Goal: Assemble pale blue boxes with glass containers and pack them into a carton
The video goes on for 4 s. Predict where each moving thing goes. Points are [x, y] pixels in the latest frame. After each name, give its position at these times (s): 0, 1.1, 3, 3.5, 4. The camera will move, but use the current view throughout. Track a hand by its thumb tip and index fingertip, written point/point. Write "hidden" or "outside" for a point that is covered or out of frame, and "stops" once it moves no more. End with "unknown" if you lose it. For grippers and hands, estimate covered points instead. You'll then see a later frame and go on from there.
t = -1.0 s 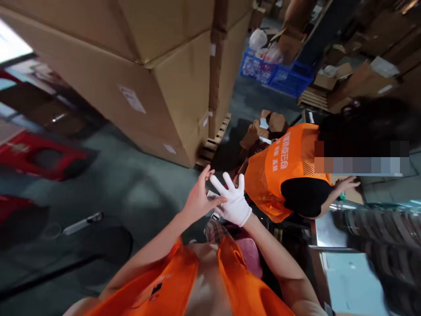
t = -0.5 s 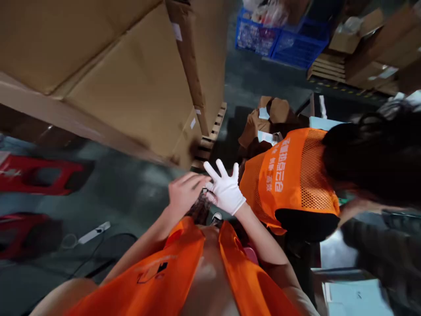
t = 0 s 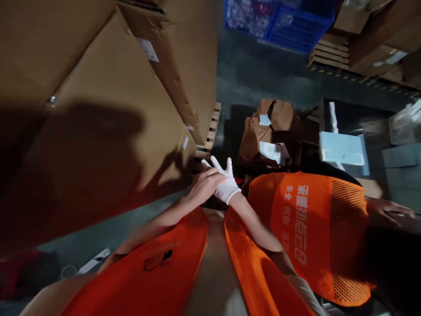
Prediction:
right hand: [207, 179]/[203, 169] [252, 78]/[251, 76] [400, 1]/[391, 10] [411, 20]/[400, 41] outside

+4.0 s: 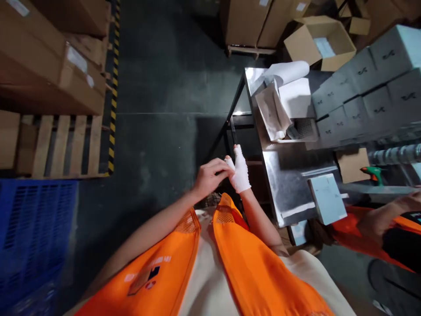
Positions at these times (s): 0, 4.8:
right hand: [227, 154]/[233, 143] [387, 68]/[383, 70]

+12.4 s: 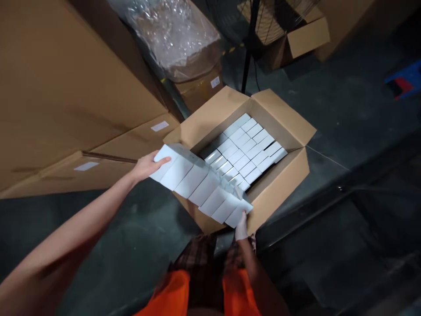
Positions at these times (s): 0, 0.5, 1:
stack of pale blue boxes: [201, 186] [217, 181] [214, 178]
left hand: [169, 156]/[165, 155] [201, 154]/[192, 158] [201, 155]/[193, 152]

